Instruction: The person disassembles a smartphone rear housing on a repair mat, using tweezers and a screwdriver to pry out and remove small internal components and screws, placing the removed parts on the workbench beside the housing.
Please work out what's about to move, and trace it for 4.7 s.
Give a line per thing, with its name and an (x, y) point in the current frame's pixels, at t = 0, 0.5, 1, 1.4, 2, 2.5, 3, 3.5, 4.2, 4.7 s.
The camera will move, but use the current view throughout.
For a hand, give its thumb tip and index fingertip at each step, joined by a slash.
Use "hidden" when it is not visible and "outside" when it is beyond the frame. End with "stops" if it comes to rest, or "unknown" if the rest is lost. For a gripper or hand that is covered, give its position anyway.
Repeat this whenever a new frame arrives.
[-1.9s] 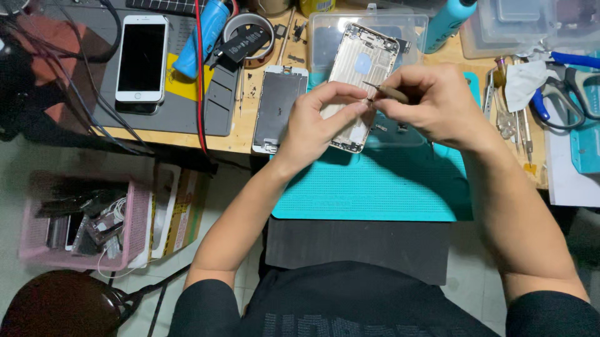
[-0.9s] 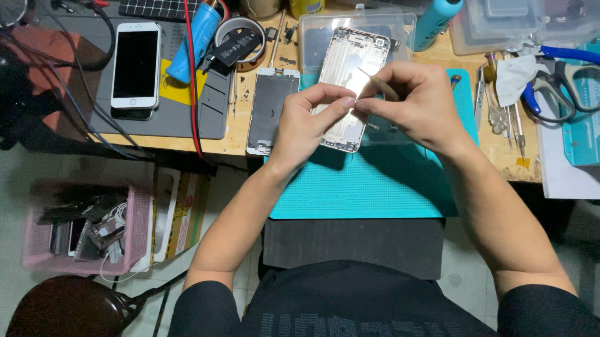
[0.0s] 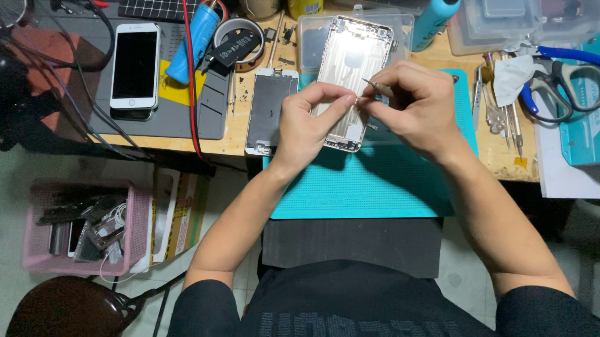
gold smartphone rear housing: (352, 83) (353, 82) (357, 83) (360, 83) (358, 84) (360, 88) (357, 105) (311, 62) (322, 78) (359, 102)
bronze precision screwdriver: (387, 92) (387, 95) (381, 95) (384, 92) (393, 93) (399, 88) (443, 59) (400, 76) (403, 70) (428, 58)
left hand: (349, 100)/(350, 96) (351, 100)/(351, 95) (354, 103)/(355, 94) (355, 102)/(357, 94) (352, 102)/(353, 96) (352, 110)/(340, 63) (326, 125)/(339, 60) (328, 87)/(329, 71) (352, 103)/(339, 55) (282, 71)/(319, 54)
right hand: (367, 102)/(371, 90) (371, 102)/(370, 89) (370, 105)/(369, 93) (372, 102)/(370, 90) (370, 101)/(372, 87) (384, 92)/(382, 84) (413, 63)/(419, 57) (378, 86)/(377, 80) (381, 83)/(382, 82) (404, 68)/(407, 68)

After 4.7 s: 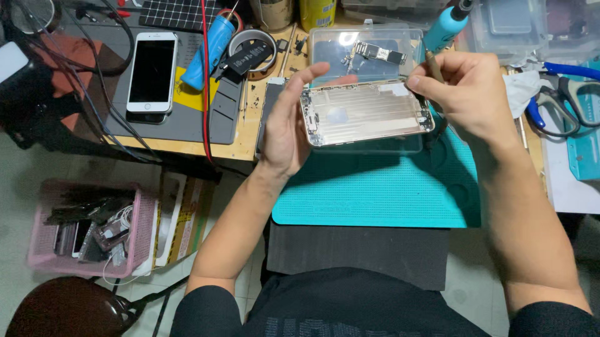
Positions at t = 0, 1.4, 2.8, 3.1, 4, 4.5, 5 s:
gold smartphone rear housing: (367, 112) (379, 136) (377, 127) (371, 126) (366, 130) (362, 131) (359, 131)
bronze precision screwdriver: (435, 71) (381, 107) (431, 64) (422, 68) (415, 69) (410, 72) (407, 72)
left hand: (294, 80)/(329, 65) (358, 132)/(372, 108) (351, 118)/(357, 125) (351, 114)/(358, 122) (347, 113)/(361, 115) (346, 118)/(359, 117) (341, 115)/(355, 115)
right hand: (411, 81)/(414, 81) (375, 117)/(373, 100) (413, 67)/(413, 61) (402, 72)/(403, 66) (404, 74)/(393, 68) (399, 76)/(390, 71) (395, 75)/(388, 71)

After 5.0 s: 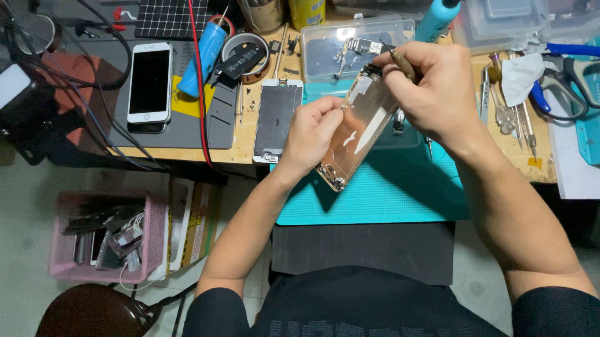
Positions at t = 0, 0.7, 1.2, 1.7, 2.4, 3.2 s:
gold smartphone rear housing: (358, 127) (356, 128) (355, 126) (309, 85) (296, 77) (322, 88)
bronze precision screwdriver: (402, 64) (399, 65) (395, 63) (426, 87) (399, 100) hidden
left hand: (339, 112)/(353, 112) (340, 111)/(349, 114) (336, 110)/(343, 111) (285, 81)/(298, 78) (271, 89)/(282, 64) (300, 105)/(295, 50)
right hand: (391, 68)/(383, 64) (386, 70)/(376, 62) (380, 65)/(372, 61) (419, 92)/(412, 81) (387, 107)/(384, 97) (411, 127)/(407, 116)

